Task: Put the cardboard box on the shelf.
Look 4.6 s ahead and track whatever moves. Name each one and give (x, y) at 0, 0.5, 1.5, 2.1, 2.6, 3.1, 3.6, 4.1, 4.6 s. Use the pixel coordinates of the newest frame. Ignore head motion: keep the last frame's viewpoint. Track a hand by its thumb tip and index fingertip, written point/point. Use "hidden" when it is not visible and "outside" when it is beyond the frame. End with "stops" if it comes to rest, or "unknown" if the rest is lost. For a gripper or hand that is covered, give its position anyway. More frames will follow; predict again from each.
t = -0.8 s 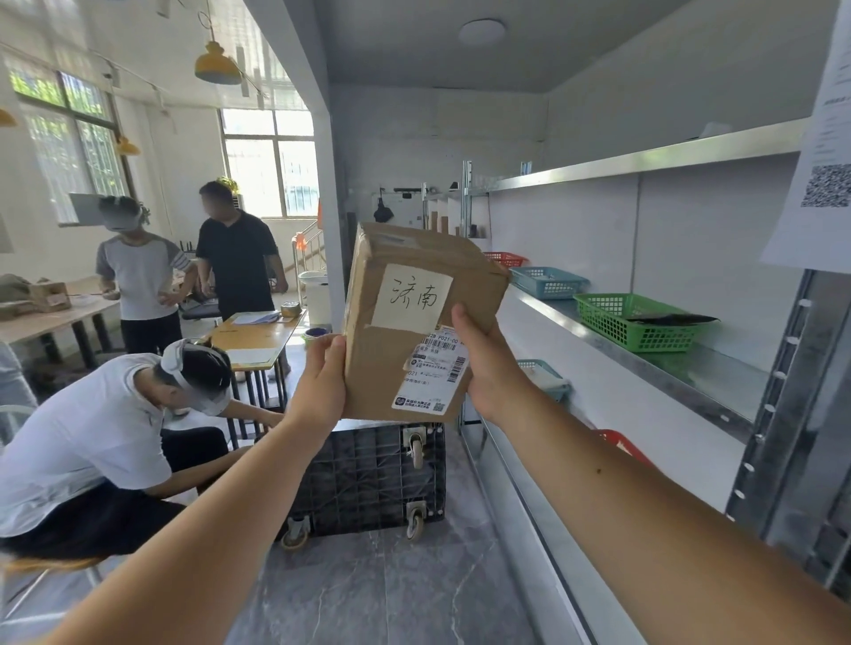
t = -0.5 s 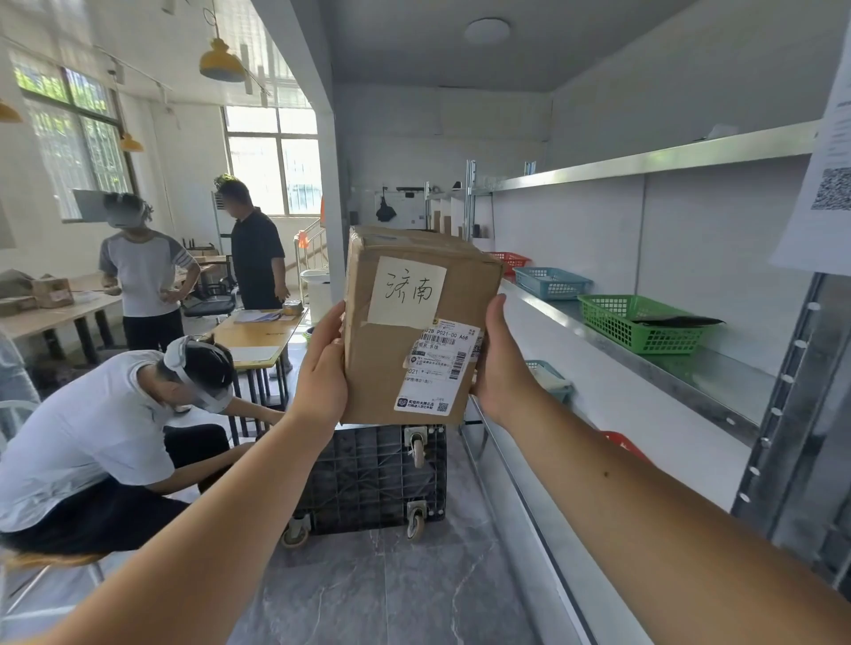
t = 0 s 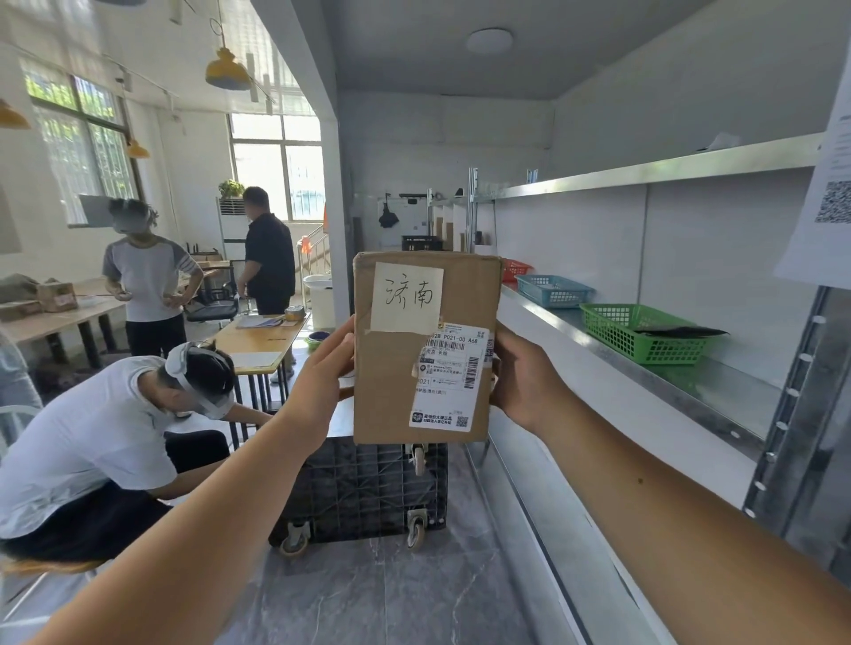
brown cardboard box with handwritten note and shipping label: (424, 347) (421, 345) (540, 385) (809, 572) hidden hidden hidden hidden hidden
left hand: (356, 329)/(371, 312) (364, 324)/(384, 335) (476, 352)/(490, 361) (690, 485)/(726, 495) outside unknown
right hand: (485, 324)/(466, 324) (483, 335)/(470, 321) (611, 387)/(597, 365) outside unknown

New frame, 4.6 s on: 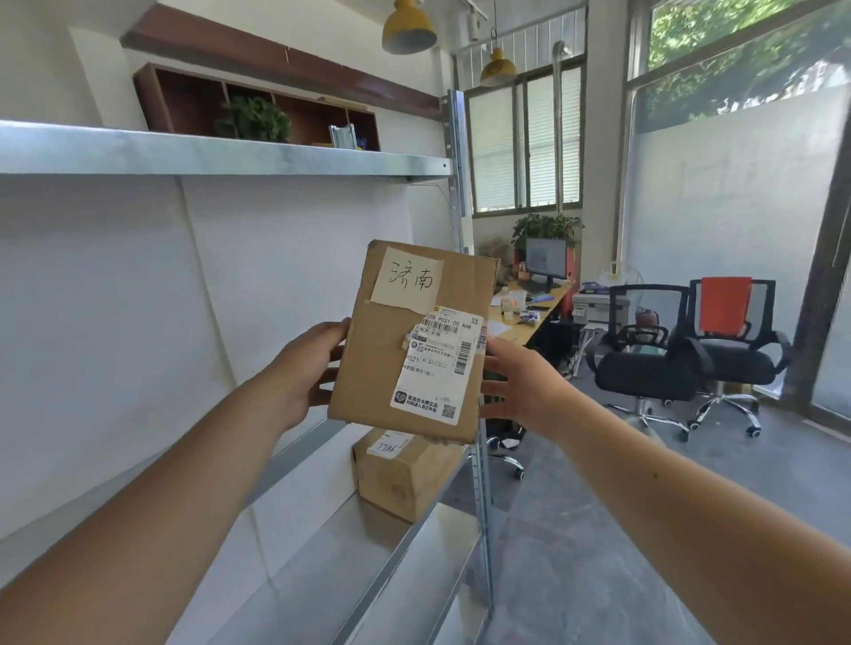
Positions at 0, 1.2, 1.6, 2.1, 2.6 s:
brown cardboard box with handwritten note and shipping label: (415, 340) (396, 320) (387, 325) (385, 322) (386, 317)
left hand: (351, 318)/(367, 337) (374, 282)/(371, 280) (370, 292)/(374, 294) (399, 287)/(388, 285) (400, 288)/(385, 267)
right hand: (474, 337)/(460, 347) (428, 327)/(429, 330) (412, 332)/(429, 324) (400, 328)/(426, 323) (407, 282)/(426, 268)

